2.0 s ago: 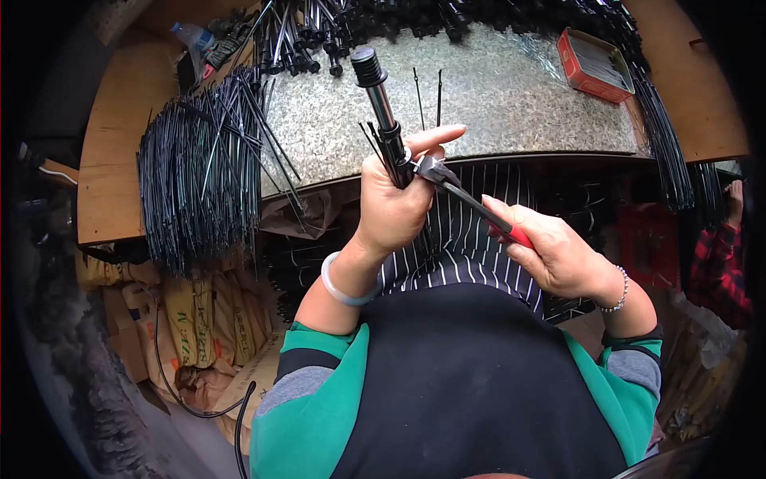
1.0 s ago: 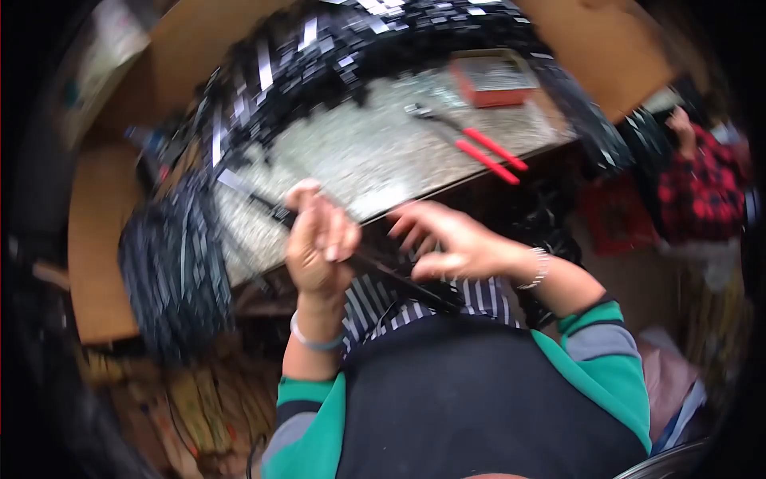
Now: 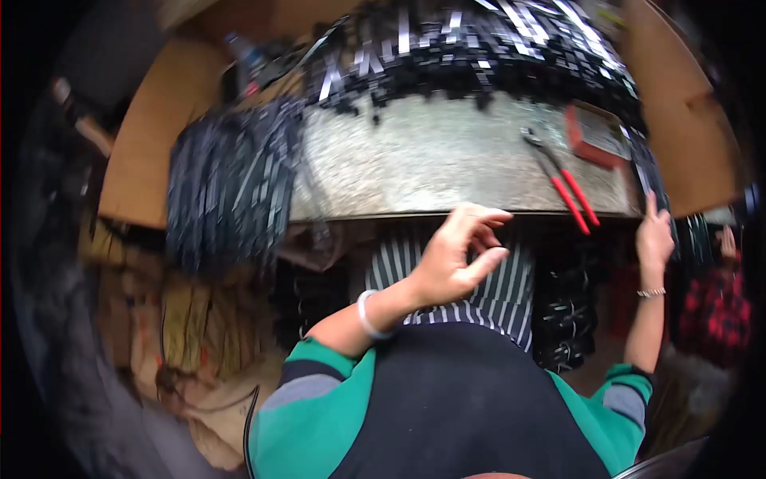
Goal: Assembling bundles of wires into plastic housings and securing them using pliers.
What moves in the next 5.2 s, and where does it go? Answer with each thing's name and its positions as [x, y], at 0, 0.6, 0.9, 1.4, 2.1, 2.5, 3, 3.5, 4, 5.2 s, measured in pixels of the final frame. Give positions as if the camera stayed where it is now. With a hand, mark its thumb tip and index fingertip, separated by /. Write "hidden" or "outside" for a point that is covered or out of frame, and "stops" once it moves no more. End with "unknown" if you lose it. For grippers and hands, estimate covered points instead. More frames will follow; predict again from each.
bundle of black umbrella ribs: [286, 153] [286, 153] [284, 155] [264, 152] [251, 63] [341, 74] [412, 188] [396, 175] [388, 180] [402, 182]
left hand: [497, 254]/[505, 220] [333, 184]/[310, 169] [311, 149]/[257, 125] [266, 152]/[251, 141] [263, 89]/[256, 76] [349, 83]/[364, 71] [418, 169]/[428, 169] [384, 135]/[378, 138] [336, 215]/[324, 223] [405, 241]/[413, 267]
right hand: [654, 222]/[652, 191] [650, 215]/[651, 181] [564, 195]/[571, 165] [577, 187]/[583, 167] [458, 136]/[471, 82] [412, 95]/[399, 97] [540, 134]/[524, 142] [597, 181]/[572, 151] [584, 198]/[559, 173] [550, 198]/[528, 182]

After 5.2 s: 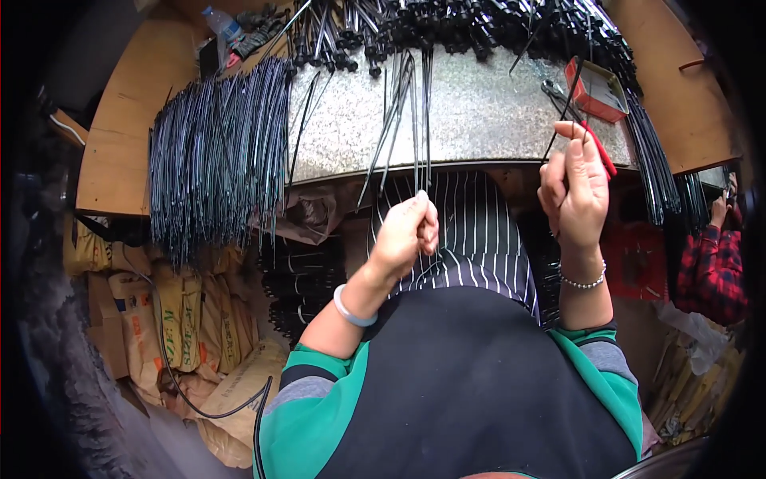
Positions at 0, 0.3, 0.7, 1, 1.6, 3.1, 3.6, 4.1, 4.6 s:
bundle of black umbrella ribs: [413, 132] [470, 128] [490, 99] [489, 94] [494, 92] [492, 103] [518, 81] [546, 71] [532, 74]
single black umbrella rib: [302, 122] [302, 122] [302, 122] [302, 122] [302, 122] [302, 122] [302, 122] [308, 107] [308, 112]
left hand: [421, 193]/[430, 220] [494, 245]/[489, 266] [492, 119]/[417, 21] [489, 55]/outside [475, 36]/outside [494, 31]/outside [527, 52]/outside [301, 121]/[296, 122] [301, 135]/[292, 133]
right hand: [577, 140]/[553, 125] [524, 157]/[505, 144] [536, 171]/[509, 155] [533, 179]/[509, 164] [543, 160]/[526, 164] [545, 167]/[526, 156] [576, 169]/[543, 136] [591, 131]/[569, 96] [555, 121]/[536, 95]

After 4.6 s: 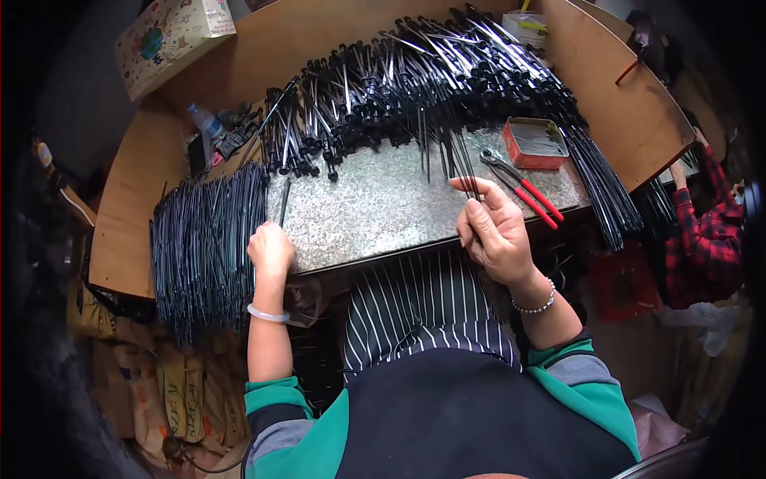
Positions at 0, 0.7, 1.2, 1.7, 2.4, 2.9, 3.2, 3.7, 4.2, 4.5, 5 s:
bundle of black umbrella ribs: [457, 156] [446, 160] [449, 165] [452, 204] [456, 203] [454, 207] [458, 204] [459, 209] stops
single black umbrella rib: [283, 213] [389, 191] hidden hidden hidden hidden hidden hidden hidden hidden hidden
long thin silver wire: hidden hidden hidden hidden hidden hidden hidden hidden [496, 200] [483, 207] [479, 205]
left hand: [278, 235]/[271, 232] [387, 216]/[396, 197] [356, 134]/[377, 138] [465, 174]/[469, 178] [455, 219]/[448, 201] [456, 214]/[481, 211] [453, 213]/[484, 205] [467, 211]/[490, 206] [468, 219]/[495, 209] [468, 223]/[493, 213] [470, 216]/[494, 210]
right hand: [471, 201]/[454, 181] [460, 204]/[439, 187] [485, 224]/[458, 211] [475, 260]/[473, 254] [443, 206]/[438, 200] [481, 200]/[466, 167] [532, 139]/[531, 133] [527, 139]/[530, 138] [507, 201]/[503, 193] [496, 217]/[489, 206] [494, 212]/[490, 202]

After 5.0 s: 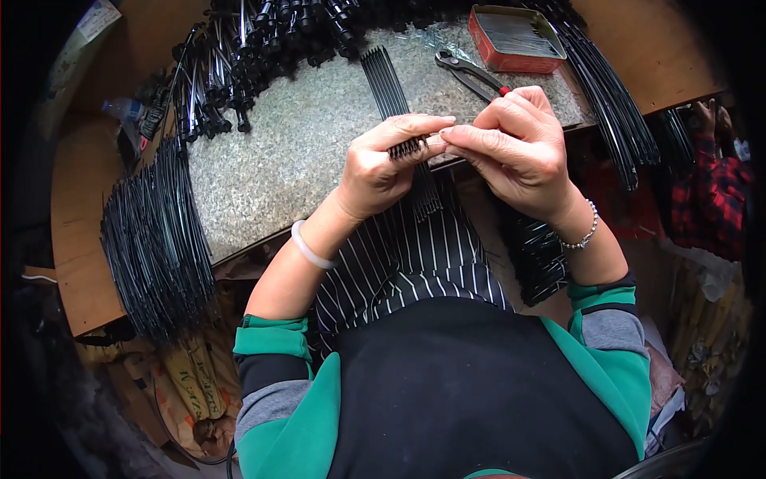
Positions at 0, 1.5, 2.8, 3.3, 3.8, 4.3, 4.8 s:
bundle of black umbrella ribs: [407, 145] [407, 149] [423, 168] [383, 250] [353, 263] stops
long thin silver wire: [433, 138] [425, 155] [474, 235] [382, 351] [315, 369] [314, 368] [302, 364]
short thin silver wire: hidden hidden hidden hidden [421, 156] [413, 155] [402, 160]
left hand: [428, 147]/[459, 142] [436, 159]/[450, 150] [414, 253]/[451, 160] [419, 298]/[405, 232] [375, 333]/[377, 271] [370, 328]/[372, 269] [359, 335]/[370, 279]
right hand: [459, 146]/[451, 133] [452, 157]/[424, 147] [520, 32]/[521, 27] [499, 76]/[502, 72] [454, 173]/[439, 157] [451, 172]/[431, 158] [446, 175]/[422, 161]

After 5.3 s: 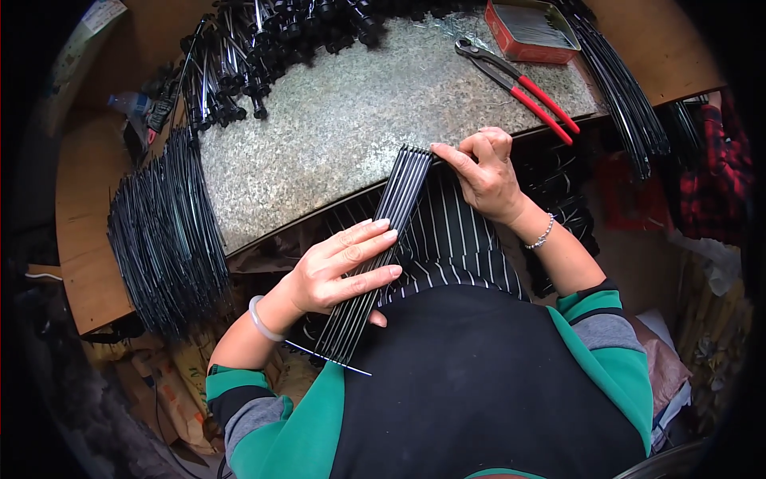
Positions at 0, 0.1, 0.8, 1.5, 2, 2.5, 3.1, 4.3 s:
bundle of black umbrella ribs: [376, 254] [379, 256] [393, 291] [468, 193] [473, 156] [460, 174] [411, 172] [393, 186]
long thin silver wire: [328, 358] [332, 359] [398, 266] [466, 164] [471, 99] [453, 106] [382, 94] [385, 109]
short thin silver wire: [419, 151] [422, 153] hidden hidden [437, 240] [440, 258] hidden hidden
metal umbrella shaft with black hub: hidden hidden hidden [183, 102] [108, 142] [274, 236] [336, 223] [366, 201]
left hand: [385, 324]/[397, 267] [386, 322]/[401, 269] [447, 335]/[450, 273] [201, 105]/[192, 107] unknown
right hand: [460, 164]/[436, 148] [459, 164]/[436, 149] [467, 295]/[416, 203] [445, 211]/[427, 193] [458, 183]/[435, 175] [446, 206]/[419, 195] [398, 213]/[384, 205] [389, 196]/[369, 178]

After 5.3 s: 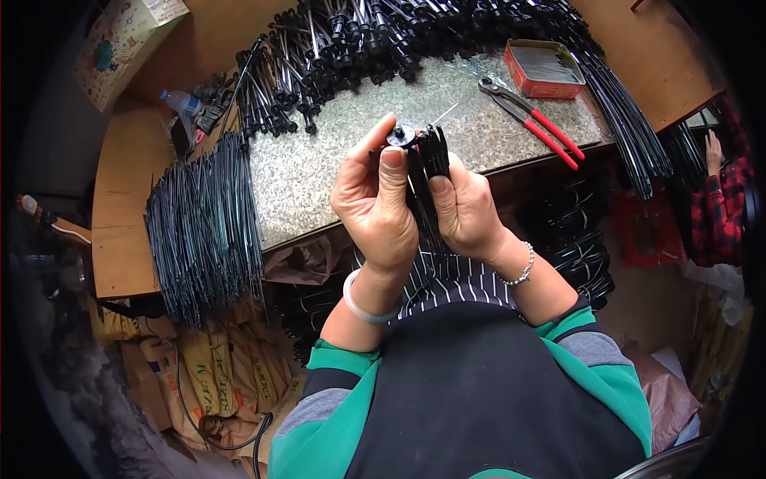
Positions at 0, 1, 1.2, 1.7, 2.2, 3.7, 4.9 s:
red-handled pliers: [531, 120] [531, 120] [531, 120] [531, 120] [531, 120] [525, 111] [471, 201]
bundle of black umbrella ribs: [429, 186] [423, 190] [423, 195] [420, 200] [421, 194] [376, 209] [376, 201]
long thin silver wire: [433, 123] [420, 131] [425, 142] [416, 142] [411, 139] [382, 182] [387, 174]
metal umbrella shaft with black hub: [415, 192] [413, 194] [415, 197] [416, 200] [416, 197] [373, 207] [375, 196]
left hand: [384, 149]/[382, 118] [386, 151]/[387, 123] [380, 158]/[380, 123] [360, 167]/[386, 122] [371, 169]/[395, 132] [399, 167]/[399, 152] [398, 164]/[398, 153]
right hand: [431, 180]/[415, 146] [432, 184]/[430, 167] [435, 189]/[430, 174] [435, 191]/[433, 189] [433, 178]/[439, 180] [535, 125]/[546, 120] [513, 240]/[515, 225]

